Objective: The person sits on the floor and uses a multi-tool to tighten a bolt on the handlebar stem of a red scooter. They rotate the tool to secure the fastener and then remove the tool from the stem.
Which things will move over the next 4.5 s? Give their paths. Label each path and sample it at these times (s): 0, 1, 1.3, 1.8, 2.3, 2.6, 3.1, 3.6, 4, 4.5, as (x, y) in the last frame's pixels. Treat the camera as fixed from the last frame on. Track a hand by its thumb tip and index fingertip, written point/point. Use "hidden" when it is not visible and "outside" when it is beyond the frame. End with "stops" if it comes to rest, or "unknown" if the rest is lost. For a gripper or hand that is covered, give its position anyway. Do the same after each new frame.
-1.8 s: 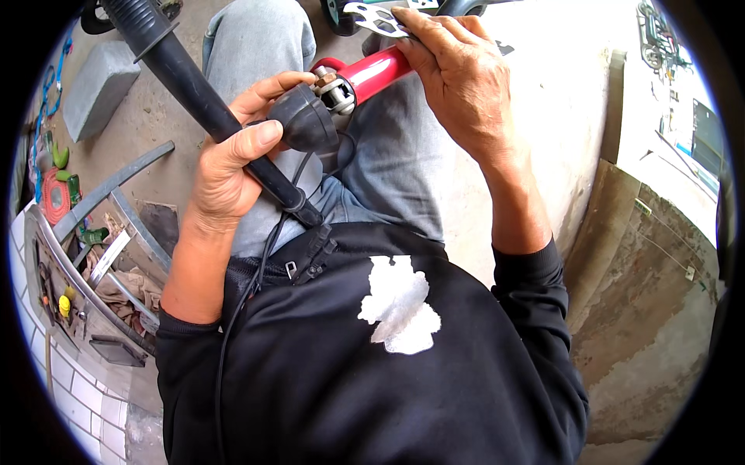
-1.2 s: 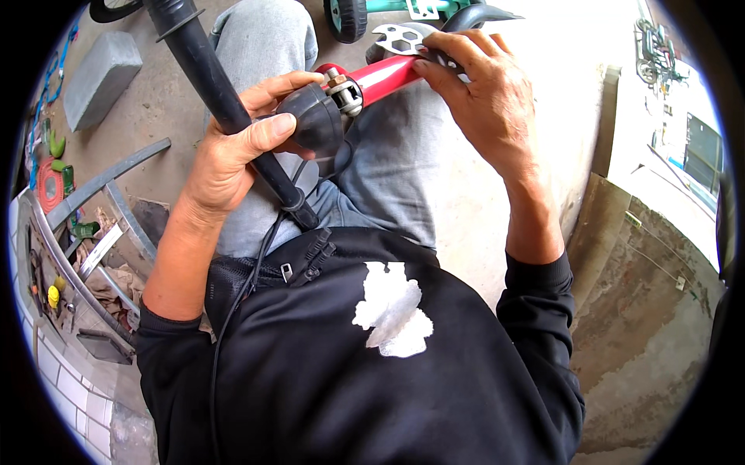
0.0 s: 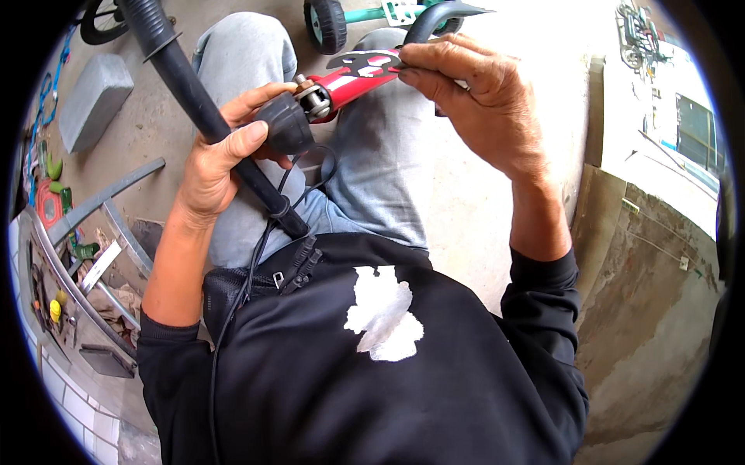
flat metal multi-tool wrench: (387, 63) (317, 77) (297, 86) (300, 87) (336, 65) (363, 40) (341, 68) (303, 80) (289, 86) (347, 55)
red scooter frame with black handlebar and fork: (352, 86) (350, 86) (339, 94) (346, 91) (354, 81) (356, 79) (354, 82) (354, 81) (352, 84) (357, 80)
right hand: (404, 82)/(401, 59) (391, 66)/(365, 46) (382, 89)/(330, 53) (380, 116)/(324, 91) (386, 53)/(367, 40) (388, 51)/(373, 39) (407, 52)/(380, 35) (371, 47)/(362, 50) (358, 47)/(341, 48) (383, 44)/(370, 39)

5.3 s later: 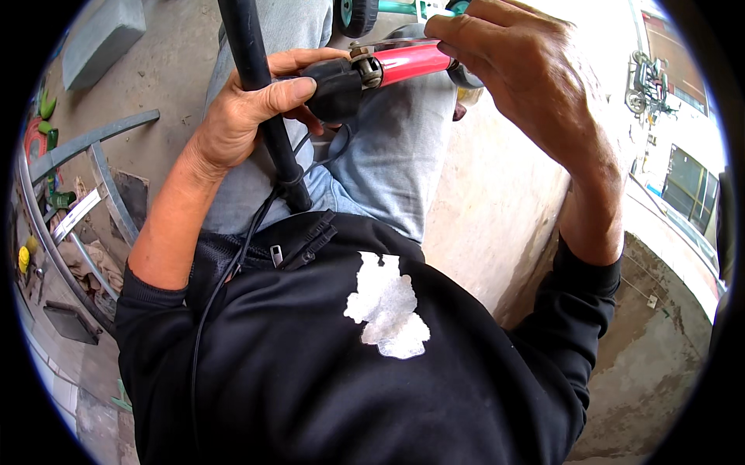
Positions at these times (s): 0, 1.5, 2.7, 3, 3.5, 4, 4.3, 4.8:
flat metal multi-tool wrench: (405, 43) (406, 39) (418, 29) (430, 40) (399, 41) (350, 51) (366, 40) (398, 43)
red scooter frame with black handlebar and fork: (412, 62) (414, 64) (414, 64) (413, 64) (408, 66) (377, 88) (393, 67) (411, 63)
left hand: (312, 85)/(339, 62) (310, 83)/(339, 62) (358, 80)/(362, 65) (351, 86)/(363, 71) (354, 88)/(362, 77) (348, 87)/(363, 82) stops
right hand: (475, 44)/(470, 41) (443, 45)/(430, 42) (447, 50)/(440, 36) (473, 55)/(465, 43) (472, 25)/(475, 31) (452, 50)/(454, 56) (456, 39)/(460, 48) (468, 26)/(478, 35)

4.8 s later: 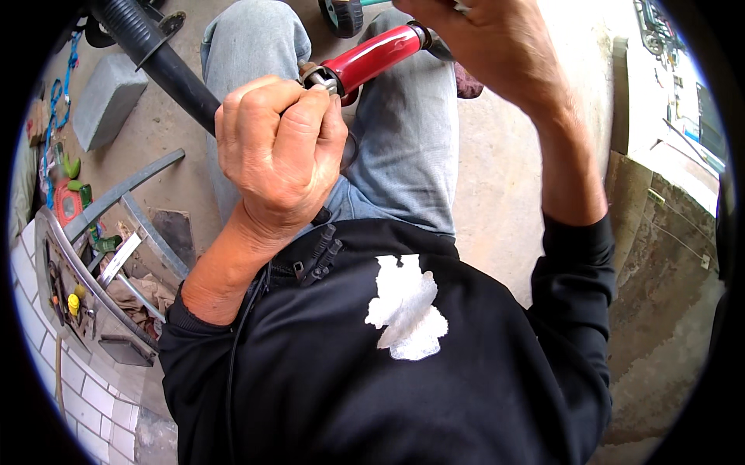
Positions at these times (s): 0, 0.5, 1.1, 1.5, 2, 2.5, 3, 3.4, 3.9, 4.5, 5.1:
flat metal multi-tool wrench: (338, 44) (374, 36) (321, 67) (296, 86) (293, 81) (331, 53) (359, 19) (327, 39) (282, 75) (277, 89) (302, 62)
red scooter frame with black handlebar and fork: (372, 56) (371, 65) (363, 72) (351, 89) (349, 78) (369, 68) (373, 63) (375, 60) (356, 70) (362, 78) (368, 61)
right hand: outside/(428, 2) (426, 43)/(417, 25) (402, 31)/(415, 28) (389, 52)/(407, 51) (394, 52)/(420, 56) (386, 30)/(411, 40) (416, 28)/outside outside outside outside outside/(368, 7)

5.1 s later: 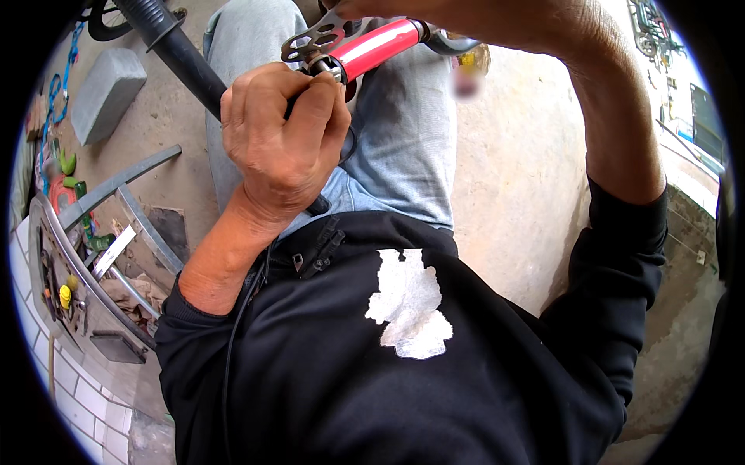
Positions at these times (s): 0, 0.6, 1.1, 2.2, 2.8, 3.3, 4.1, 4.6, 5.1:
flat metal multi-tool wrench: (321, 36) (338, 29) (349, 25) (314, 43) outside (352, 27) (341, 36) (332, 35) (323, 45)
right hand: outside (389, 1)/outside (390, 0)/outside (338, 30)/(334, 36) outside outside/(438, 10) (410, 4)/(417, 11) (388, 1)/(398, 12) (369, 18)/(376, 20)

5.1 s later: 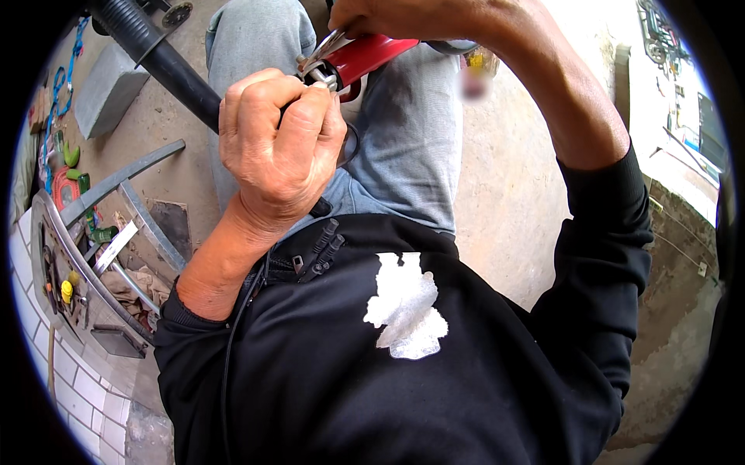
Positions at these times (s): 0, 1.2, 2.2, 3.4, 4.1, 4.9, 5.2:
flat metal multi-tool wrench: (327, 45) (367, 27) (324, 50) (346, 28) outside outside outside
red scooter frame with black handlebar and fork: (370, 55) (381, 50) (370, 57) (377, 48) (363, 56) (399, 40) (405, 13)
left hand: (318, 97)/(323, 88) (326, 94)/(334, 82) (336, 92)/(334, 88) (325, 93)/(333, 82) (327, 96)/(324, 81) (311, 78)/(297, 64) (298, 14)/(300, 10)
right hand: (375, 18)/(383, 20) (452, 15)/(434, 9) (421, 38)/(431, 39) (397, 8)/(407, 12) (389, 14)/(401, 9) (428, 13)/(432, 8) (433, 4)/(439, 2)

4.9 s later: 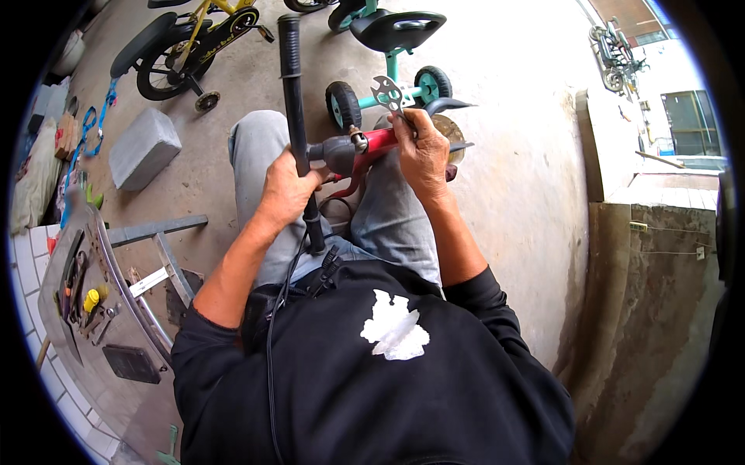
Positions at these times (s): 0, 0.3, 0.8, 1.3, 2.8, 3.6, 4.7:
flat metal multi-tool wrench: (392, 102) (393, 96) (402, 86) (372, 69) (376, 110) (320, 141) (315, 143)
red scooter frame with black handlebar and fork: (380, 142) (382, 123) (383, 106) (353, 90) (338, 130) (316, 119) (308, 120)
left hand: (325, 170)/(315, 160) (316, 124)/(317, 122) (321, 81)/(323, 77) (302, 64)/(301, 63) (315, 67)/(322, 46) (281, 94)/(298, 104) (282, 90)/(300, 98)
right hand: (396, 121)/(399, 117) (398, 113)/(403, 111) (406, 99)/(408, 102) (375, 80)/(379, 82) (383, 119)/(376, 129) (337, 148)/(323, 132) (333, 150)/(324, 139)

